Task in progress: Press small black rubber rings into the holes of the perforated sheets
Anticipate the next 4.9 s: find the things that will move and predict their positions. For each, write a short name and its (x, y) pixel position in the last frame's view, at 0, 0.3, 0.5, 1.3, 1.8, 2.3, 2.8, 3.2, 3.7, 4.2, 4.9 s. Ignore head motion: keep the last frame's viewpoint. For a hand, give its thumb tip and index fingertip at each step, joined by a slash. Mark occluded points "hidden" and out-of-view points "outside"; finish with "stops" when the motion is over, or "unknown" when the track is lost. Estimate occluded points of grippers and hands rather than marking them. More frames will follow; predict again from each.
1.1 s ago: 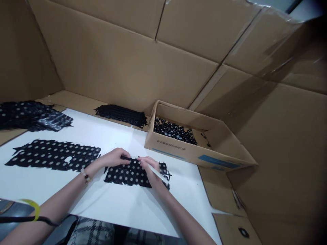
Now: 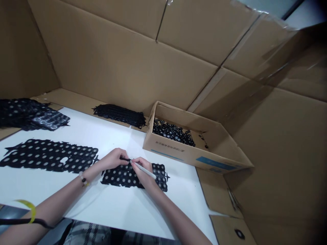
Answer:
white pen-shaped tool: (145, 169) (148, 171) (150, 171) (148, 172) (152, 164) (143, 166) (140, 166) (147, 168) (142, 170) (137, 171) (138, 162)
left hand: (130, 162)/(128, 164) (129, 165)/(127, 165) (128, 167)/(124, 167) (127, 167)/(122, 165) (122, 162)/(120, 163) (122, 161)/(122, 162) (122, 161)/(122, 162) (122, 161)/(121, 162) (120, 168)/(117, 166) (121, 165)/(117, 164) (116, 160)/(114, 162)
right hand: (134, 163)/(132, 163) (135, 163)/(133, 164) (136, 164)/(135, 165) (134, 167)/(132, 169) (139, 159)/(140, 161) (131, 161)/(131, 163) (128, 160)/(127, 163) (132, 160)/(131, 163) (129, 166)/(127, 169) (125, 166)/(123, 167) (124, 158)/(124, 160)

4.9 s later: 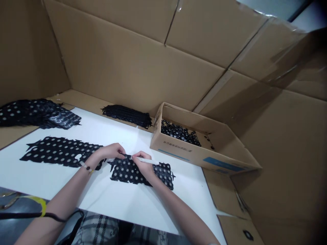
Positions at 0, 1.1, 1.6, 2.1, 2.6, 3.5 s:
white pen-shaped tool: (147, 161) (146, 162) (142, 162) (150, 157) (140, 159) (140, 159)
left hand: (125, 158)/(123, 160) (123, 164)/(117, 161) (123, 163)/(118, 160) (122, 159)/(118, 159) (122, 157)/(118, 158) (122, 156)/(116, 157)

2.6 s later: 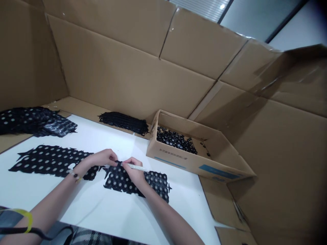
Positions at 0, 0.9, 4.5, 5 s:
black perforated rubber sheet: (136, 182) (136, 183) (136, 173) (137, 173)
white pen-shaped tool: (136, 167) (136, 168) (201, 205) (201, 205)
right hand: (124, 163)/(124, 165) (123, 162)/(123, 165) (134, 232)/(136, 219) (164, 183)/(166, 175)

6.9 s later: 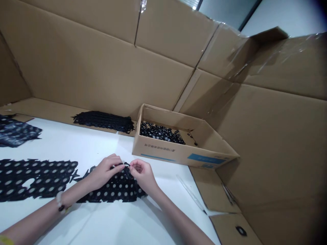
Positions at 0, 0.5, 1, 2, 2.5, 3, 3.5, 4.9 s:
left hand: (124, 163)/(119, 171) (112, 151)/(112, 140) (127, 168)/(124, 172) (125, 167)/(121, 171) (109, 148)/(109, 148) (117, 153)/(119, 147) (128, 169)/(128, 171) (107, 145)/(109, 141)
right hand: (131, 167)/(131, 167) (134, 164)/(134, 166) (131, 168)/(132, 170) (130, 172)/(131, 172) (136, 166)/(138, 166) (137, 168)/(137, 167) (132, 169)/(132, 169) (131, 167)/(135, 169)

